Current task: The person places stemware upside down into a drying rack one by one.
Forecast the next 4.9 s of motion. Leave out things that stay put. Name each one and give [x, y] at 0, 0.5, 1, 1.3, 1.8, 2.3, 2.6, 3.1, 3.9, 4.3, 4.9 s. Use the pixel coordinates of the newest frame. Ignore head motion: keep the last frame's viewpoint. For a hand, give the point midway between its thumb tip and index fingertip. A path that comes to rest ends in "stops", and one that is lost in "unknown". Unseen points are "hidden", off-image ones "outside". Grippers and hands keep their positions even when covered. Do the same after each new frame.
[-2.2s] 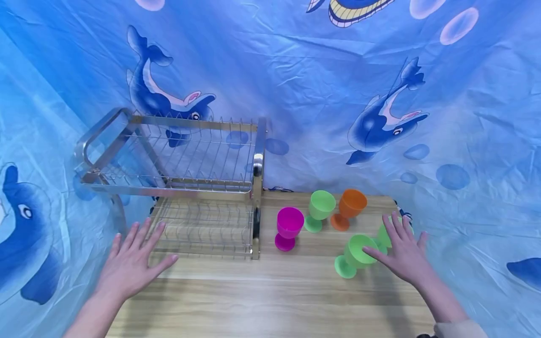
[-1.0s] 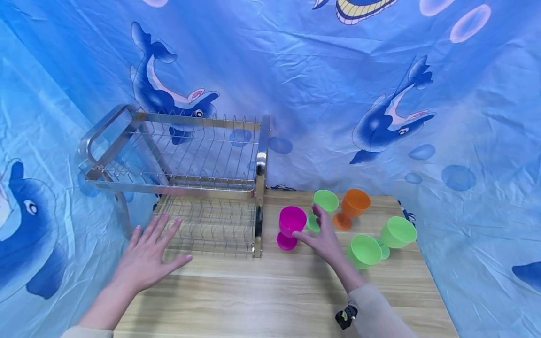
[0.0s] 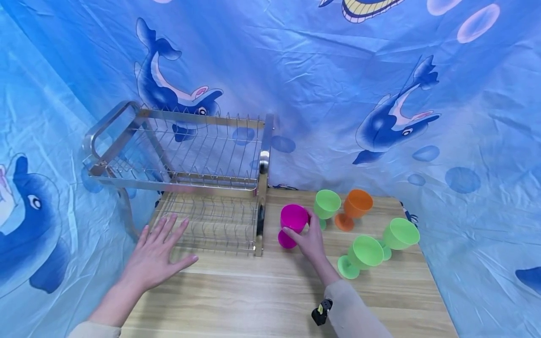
magenta plastic goblet: [292, 225] [302, 226] [310, 226] [305, 229] [294, 232] [290, 232] [289, 231] [285, 231] [274, 244] stops
left hand: [184, 240] [190, 244] [225, 249] [247, 251] [267, 244] [271, 246] [269, 246] [265, 246] [251, 255] [248, 256] [246, 248]
right hand: [291, 219] [302, 218] [318, 219] [316, 220] [307, 224] [303, 224] [304, 224] [304, 225] [291, 239] stops

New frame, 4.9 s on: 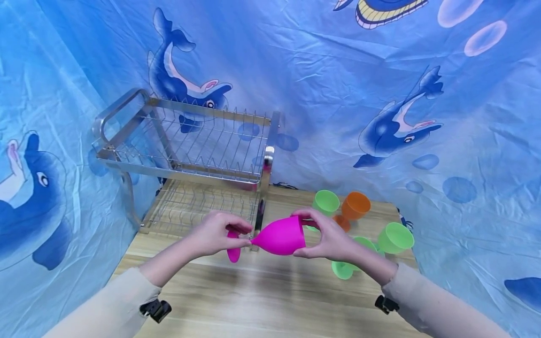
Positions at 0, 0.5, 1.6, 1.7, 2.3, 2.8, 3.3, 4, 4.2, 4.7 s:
magenta plastic goblet: [272, 238] [276, 236] [271, 240] [269, 241] [269, 242] [266, 240] [261, 239] [242, 234] [232, 228] [193, 167]
left hand: [247, 241] [242, 250] [249, 248] [252, 240] [258, 228] [252, 223] [247, 220] [230, 212] [222, 205] [188, 138]
right hand: [289, 235] [295, 234] [289, 244] [288, 245] [285, 247] [282, 247] [276, 248] [276, 236] [285, 212] [272, 160]

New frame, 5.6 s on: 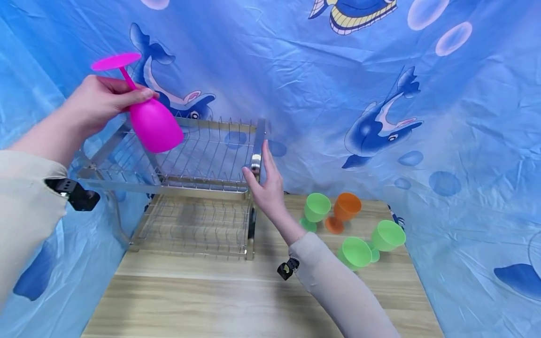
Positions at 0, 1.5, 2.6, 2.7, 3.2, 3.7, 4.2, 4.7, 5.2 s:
left hand: [143, 91] [143, 105] [104, 117] [105, 124] [129, 176] [160, 213] [184, 237] [198, 243] [202, 244]

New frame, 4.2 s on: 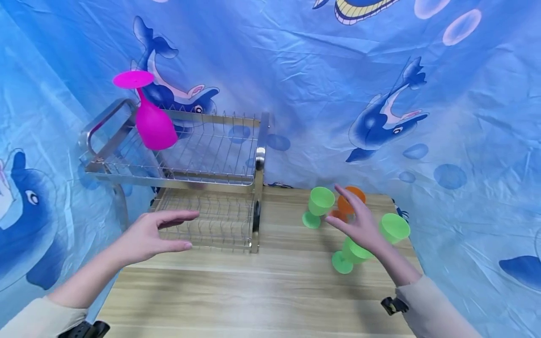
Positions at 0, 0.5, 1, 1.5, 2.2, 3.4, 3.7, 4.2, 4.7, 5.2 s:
green plastic goblet: [353, 253] [353, 253] [353, 253] [353, 253] [351, 246] [306, 239] [297, 241] [285, 239] [282, 234] [280, 232]
left hand: [190, 230] [204, 237] [208, 238] [211, 239] [209, 242] [260, 247] [267, 245] stops
right hand: [328, 204] [351, 234] [363, 242] [362, 246] [355, 244] [322, 231] [313, 231] [304, 228] stops

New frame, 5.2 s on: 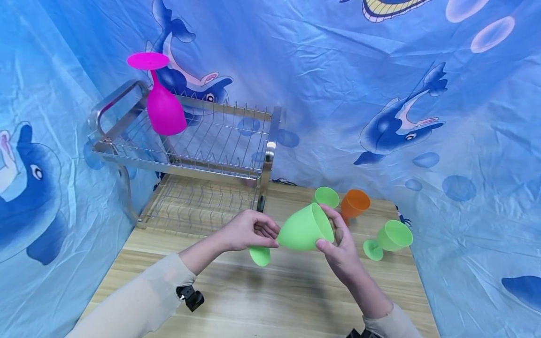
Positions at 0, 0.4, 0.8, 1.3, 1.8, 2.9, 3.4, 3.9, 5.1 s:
green plastic goblet: [297, 232] [294, 233] [288, 237] [280, 237] [273, 234] [279, 235] [286, 223] [283, 218] [265, 223]
left hand: [274, 244] [272, 243] [268, 245] [259, 244] [251, 240] [243, 253] [254, 269] [258, 219] [254, 200]
right hand: [312, 224] [311, 226] [315, 232] [306, 236] [293, 239] [298, 241] [306, 228] [298, 227] [275, 237]

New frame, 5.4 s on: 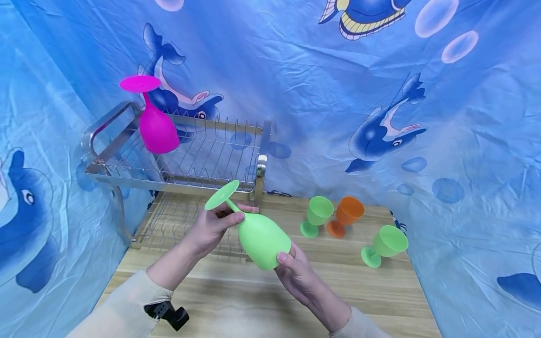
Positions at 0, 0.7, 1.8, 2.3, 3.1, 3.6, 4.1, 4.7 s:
green plastic goblet: [256, 233] [254, 230] [207, 182] [189, 131] [198, 121] [200, 125] stops
left hand: [243, 207] [239, 198] [201, 157] [185, 105] [193, 96] [195, 102] stops
right hand: [266, 246] [262, 244] [263, 166] [255, 155] stops

